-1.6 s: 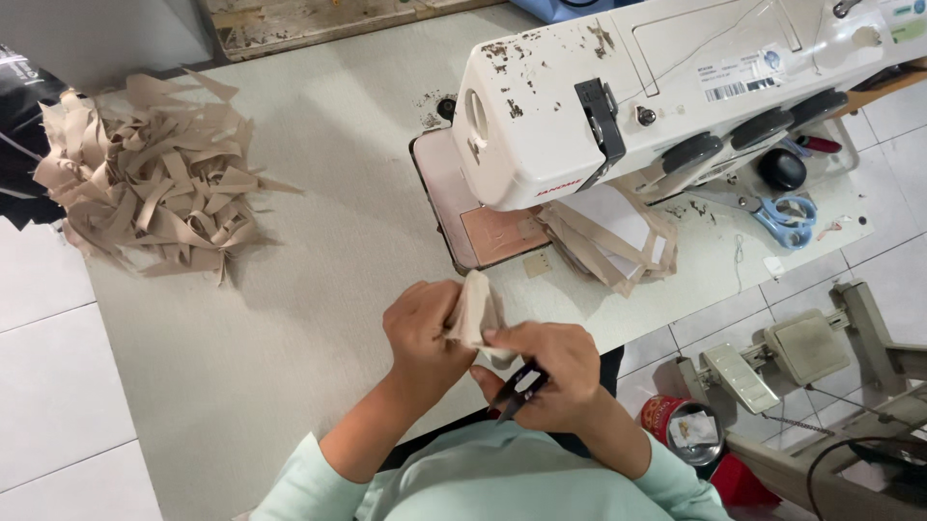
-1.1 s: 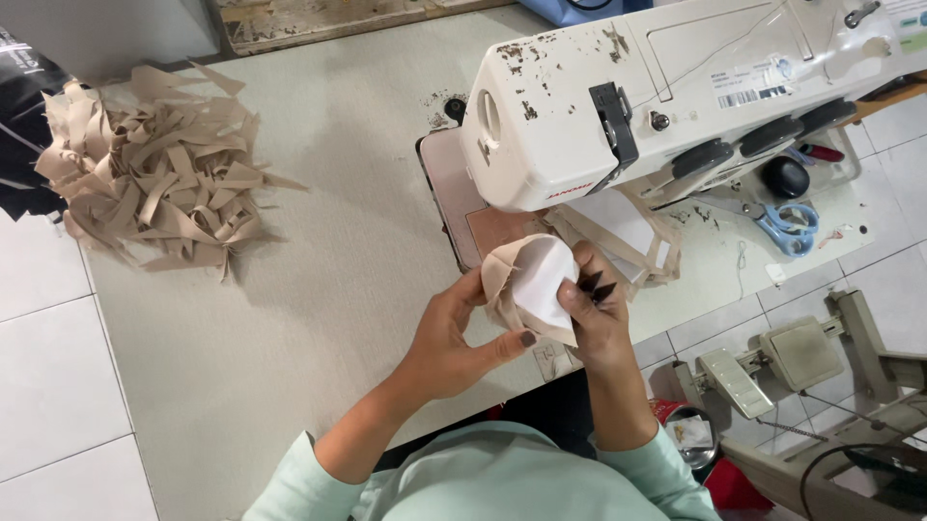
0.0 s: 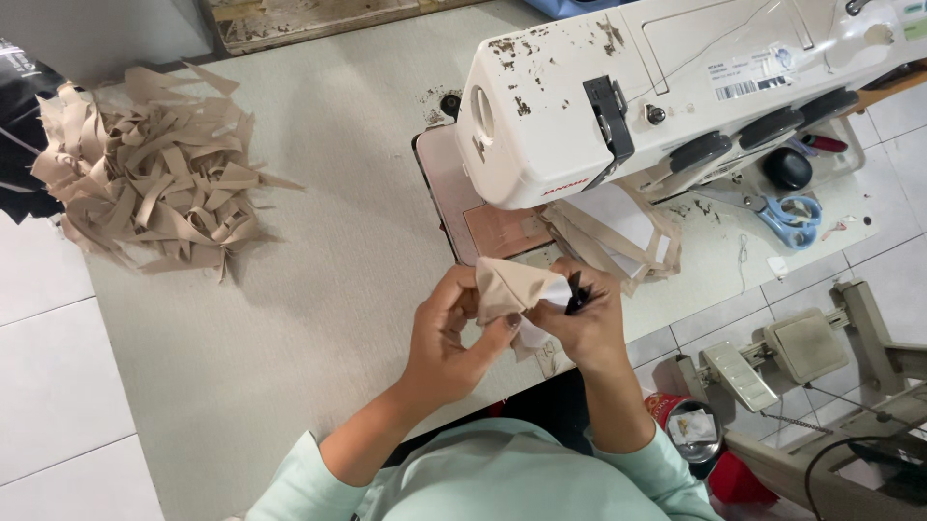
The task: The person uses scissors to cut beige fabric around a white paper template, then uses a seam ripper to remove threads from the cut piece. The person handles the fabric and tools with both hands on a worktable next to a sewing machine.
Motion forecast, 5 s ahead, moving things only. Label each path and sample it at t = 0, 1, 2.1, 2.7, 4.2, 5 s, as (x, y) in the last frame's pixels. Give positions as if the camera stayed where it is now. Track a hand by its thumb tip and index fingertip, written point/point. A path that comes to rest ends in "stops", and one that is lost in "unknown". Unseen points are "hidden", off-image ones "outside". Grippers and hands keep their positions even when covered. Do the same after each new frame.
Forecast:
beige sewn fabric piece: (517, 294) (562, 332) (570, 353) (567, 356) (587, 344) (585, 331)
black thread snips: (577, 295) (624, 316) (602, 326) (595, 302) (591, 296) (586, 286)
left hand: (515, 327)/(502, 301) (556, 367)/(538, 360) (544, 358)/(545, 361) (519, 325)/(511, 318) (532, 322)/(530, 296) (538, 329)/(532, 282)
right hand: (525, 314)/(546, 310) (580, 326)/(589, 330) (539, 353)/(574, 327) (544, 329)/(557, 292) (551, 322)/(541, 307) (527, 321)/(528, 282)

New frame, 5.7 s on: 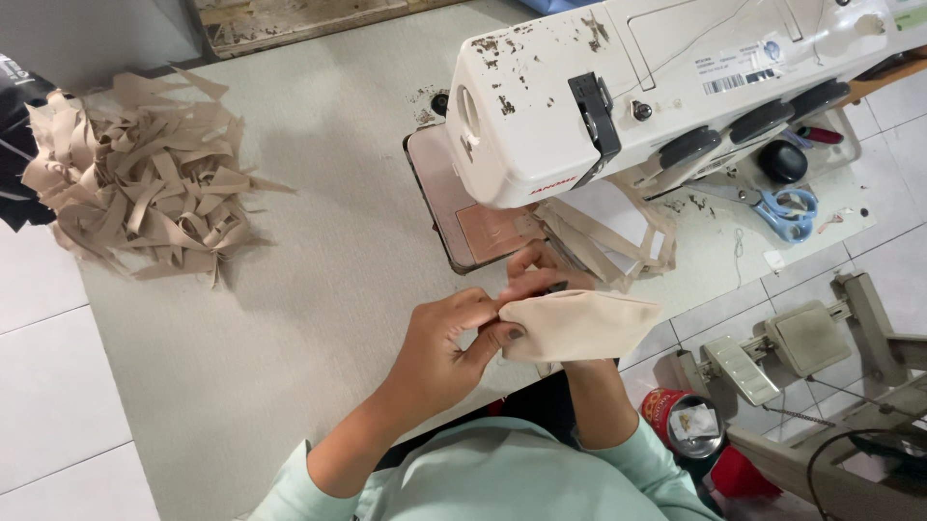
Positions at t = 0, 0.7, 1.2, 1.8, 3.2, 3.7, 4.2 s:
beige sewn fabric piece: (577, 326) (576, 313) (570, 305) (551, 310) (495, 291) (497, 282) (486, 294)
black thread snips: (555, 289) hidden hidden (599, 276) (562, 284) (567, 285) (532, 318)
left hand: (516, 330)/(523, 323) (524, 324)/(520, 304) (524, 336)/(521, 321) (526, 317)/(516, 310) (496, 315)/(487, 267) (487, 291)/(485, 262) (486, 283)/(487, 256)
right hand: (548, 294)/(555, 268) (541, 282)/(551, 267) (558, 271)/(566, 263) (557, 276)/(564, 277) (532, 286)/(523, 244) (518, 293)/(524, 268) (468, 317)/(488, 265)

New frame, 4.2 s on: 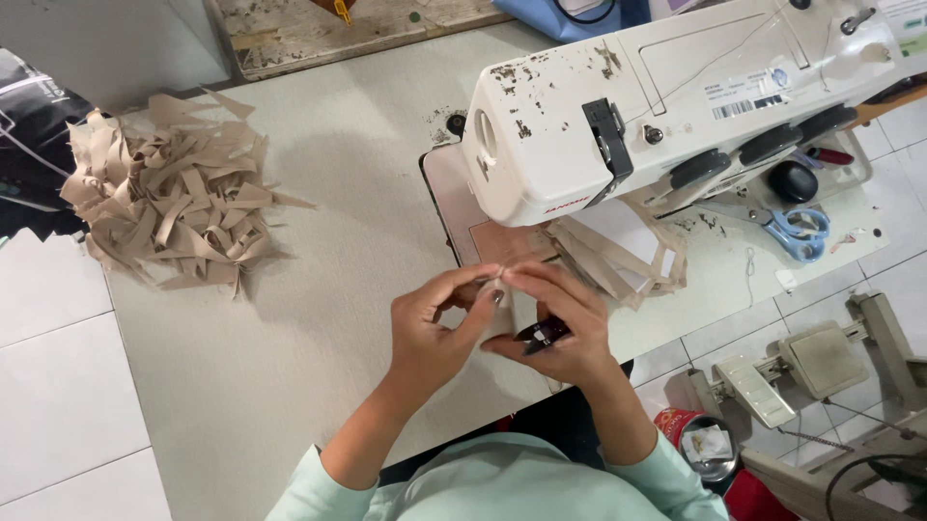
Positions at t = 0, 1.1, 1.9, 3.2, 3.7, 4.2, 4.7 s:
beige sewn fabric piece: (498, 310) (535, 328) (527, 361) (537, 347) (541, 350) (548, 372) (539, 356)
black thread snips: (543, 334) (578, 308) (581, 330) (580, 325) (582, 328) (587, 340) (576, 331)
left hand: (498, 299)/(499, 273) (514, 311)/(520, 291) (514, 327)/(527, 315) (518, 318)/(528, 313) (522, 327)/(530, 321) (534, 340)/(541, 345) (528, 323)/(530, 307)
right hand: (480, 333)/(500, 282) (524, 312)/(532, 290) (525, 328)/(528, 312) (527, 323)/(530, 311) (524, 329)/(532, 319) (532, 331)/(539, 337) (532, 322)/(539, 319)

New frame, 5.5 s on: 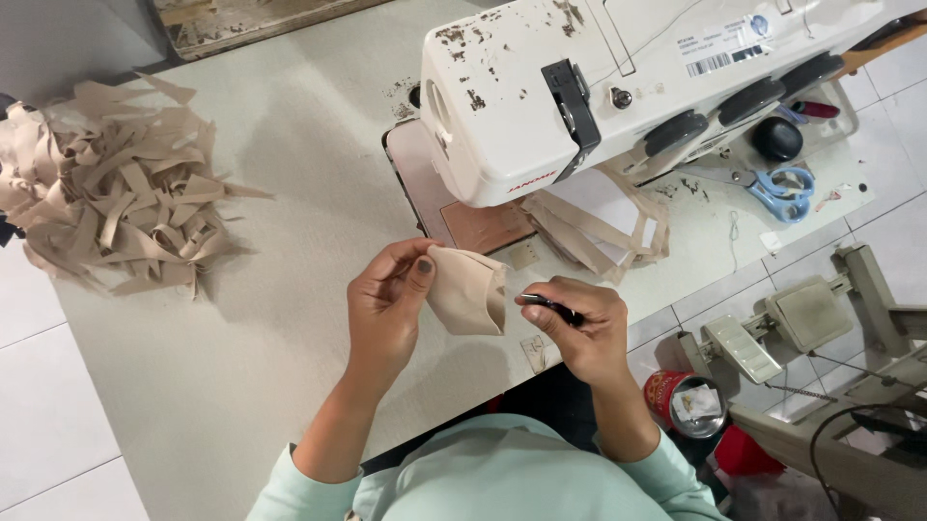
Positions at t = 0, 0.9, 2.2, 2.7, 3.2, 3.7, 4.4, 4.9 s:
beige sewn fabric piece: (468, 291) (499, 325) (504, 323) (498, 306) (476, 292) (485, 310) (489, 319) (503, 280)
black thread snips: (550, 307) (540, 323) (547, 321) (588, 300) (538, 306) (540, 326) (557, 299) (603, 260)
left hand: (429, 264)/(439, 252) (493, 320)/(497, 298) (491, 317)/(500, 299) (483, 311)/(488, 303) (475, 303)/(480, 310) (486, 312)/(482, 318) (483, 301)/(489, 279) (448, 304)/(448, 259)
right hand: (522, 314)/(517, 312) (507, 315)/(510, 325) (516, 319)/(539, 316) (535, 306)/(534, 294) (488, 303)/(491, 303) (491, 304)/(492, 306) (510, 294)/(514, 284) (569, 249)/(575, 250)

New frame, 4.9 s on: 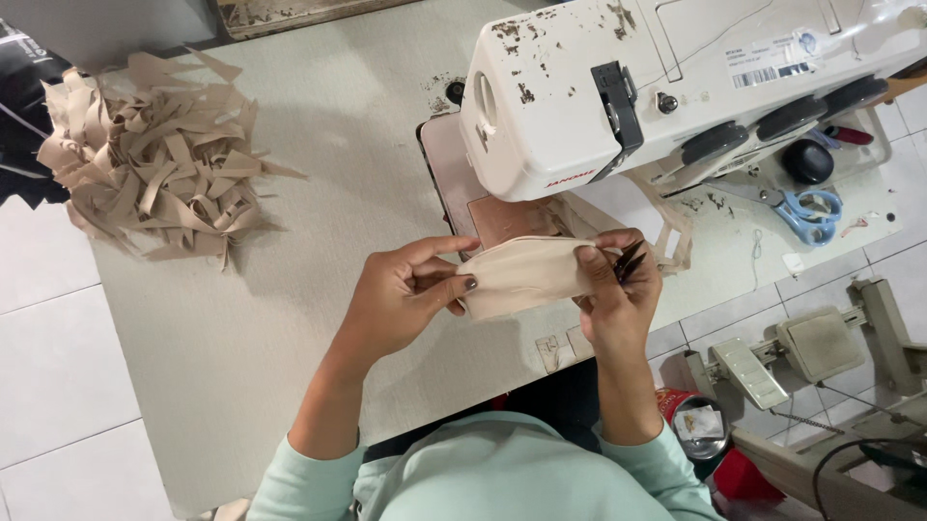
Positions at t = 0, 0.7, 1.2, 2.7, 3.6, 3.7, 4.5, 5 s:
beige sewn fabric piece: (527, 275) (505, 263) (504, 279) (493, 261) (532, 293) (532, 297) (528, 286) (494, 263)
black thread snips: (627, 263) (597, 258) (585, 296) (550, 294) (561, 283) (560, 288) (560, 282) (554, 285)
left hand: (473, 293)/(476, 250) (456, 258)/(463, 247) (483, 260)/(489, 248) (525, 314)/(504, 235) (516, 319)/(525, 266) (513, 318)/(523, 271) (504, 311)/(510, 270) (459, 265)/(498, 277)
right hand: (594, 250)/(600, 252) (565, 246)/(557, 281) (526, 285)/(554, 251) (516, 289)/(513, 275) (525, 256)/(533, 249) (516, 262)/(526, 254) (523, 259)/(539, 260) (514, 269)/(507, 276)

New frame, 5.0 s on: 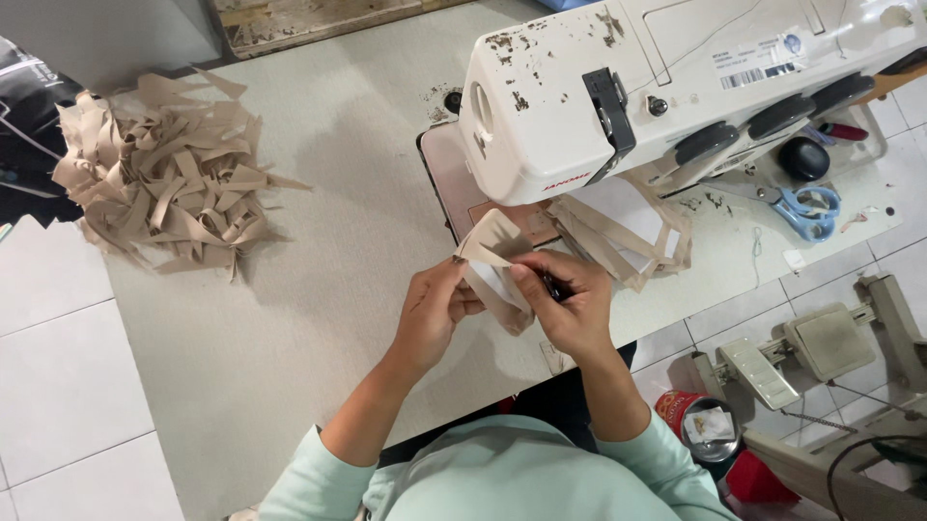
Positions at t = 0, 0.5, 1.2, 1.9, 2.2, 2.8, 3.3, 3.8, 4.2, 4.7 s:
beige sewn fabric piece: (495, 266) (480, 267) (457, 271) (484, 262) (493, 262) (503, 272) (510, 269) (506, 269) (484, 258) (461, 268)
black thread snips: (555, 287) (568, 293) (525, 314) (566, 263) (564, 266) (575, 280) (596, 278) (594, 278) (600, 279) (514, 281)
left hand: (461, 269)/(500, 280) (462, 259)/(477, 246) (426, 255)/(439, 264) (491, 281)/(472, 243) (489, 281)/(479, 260) (462, 260)/(465, 251) (460, 260)/(474, 260) (454, 257)/(462, 263) (447, 252)/(443, 275) (413, 238)/(407, 224)
right hand: (515, 271)/(509, 279) (520, 287)/(529, 274) (479, 323)/(493, 324) (519, 271)/(528, 267) (498, 292)/(517, 280) (531, 288)/(533, 286) (550, 279)/(568, 255) (555, 284)/(587, 257) (563, 268)/(558, 260) (494, 285)/(491, 257)

